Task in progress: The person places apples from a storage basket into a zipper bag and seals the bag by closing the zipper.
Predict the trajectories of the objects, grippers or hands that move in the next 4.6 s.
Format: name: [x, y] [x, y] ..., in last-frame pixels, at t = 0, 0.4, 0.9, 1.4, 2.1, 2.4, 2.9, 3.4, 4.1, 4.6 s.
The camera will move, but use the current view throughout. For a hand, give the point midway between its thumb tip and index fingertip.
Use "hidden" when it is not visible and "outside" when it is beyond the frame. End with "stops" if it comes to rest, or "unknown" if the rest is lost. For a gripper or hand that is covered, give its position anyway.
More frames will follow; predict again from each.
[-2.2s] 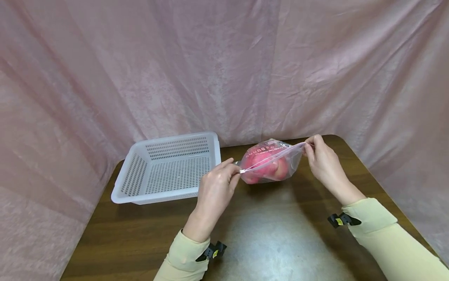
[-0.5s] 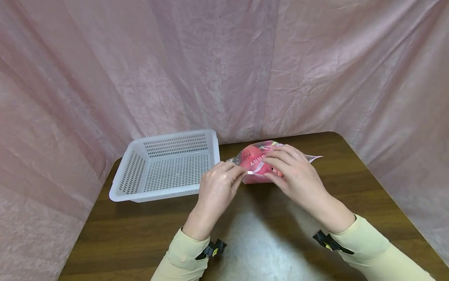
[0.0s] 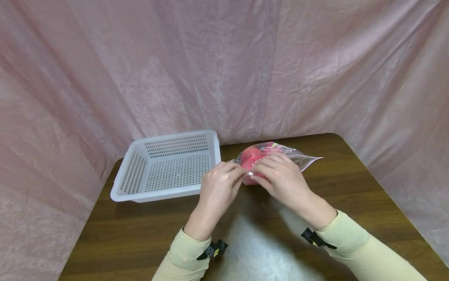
right hand: [250, 174] [249, 175] [253, 174] [257, 174] [254, 176] [251, 177] [254, 179] [261, 178] [268, 176] [264, 178]

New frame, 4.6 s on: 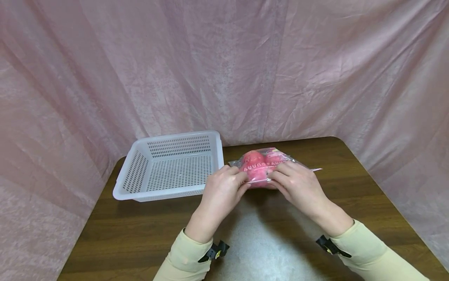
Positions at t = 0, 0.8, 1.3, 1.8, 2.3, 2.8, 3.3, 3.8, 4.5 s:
clear zipper bag of red apples: [266, 168] [265, 171] [265, 172] [266, 172] [266, 172] [266, 172] [267, 172] [267, 171] [271, 175]
left hand: [247, 182] [250, 183] [249, 183] [248, 184] [247, 183] [247, 183] [247, 183] [247, 183] [251, 193]
right hand: [267, 179] [268, 182] [276, 182] [282, 180] [290, 180] [296, 178] [301, 178] [305, 177] [313, 187]

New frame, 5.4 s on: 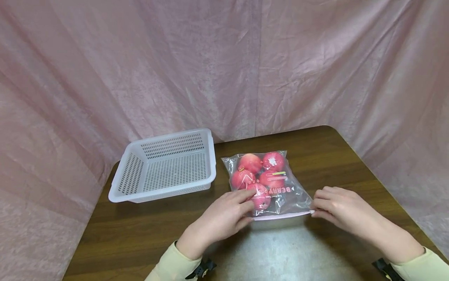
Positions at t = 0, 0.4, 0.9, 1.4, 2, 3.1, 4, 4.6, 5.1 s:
clear zipper bag of red apples: [265, 184] [264, 186] [262, 187] [262, 189] [262, 189] [281, 180] [295, 173] [300, 173] [305, 169]
left hand: [252, 213] [254, 174] [254, 181] [256, 183] [247, 194] [271, 184] [278, 178] [274, 196] [282, 191]
right hand: [308, 212] [275, 180] [262, 181] [263, 183] [258, 192] [280, 183] [286, 175] [274, 179] [282, 175]

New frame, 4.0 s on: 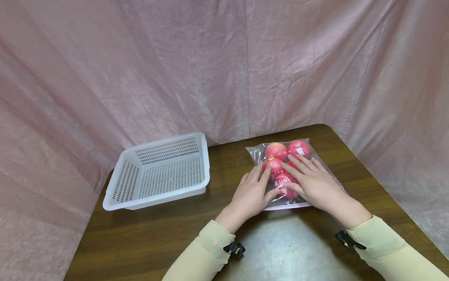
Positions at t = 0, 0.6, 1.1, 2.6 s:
clear zipper bag of red apples: [288, 173] [293, 173] [298, 169] [314, 153]
left hand: [272, 179] [268, 198] [276, 192] [268, 186]
right hand: [280, 175] [268, 180] [276, 176] [298, 159]

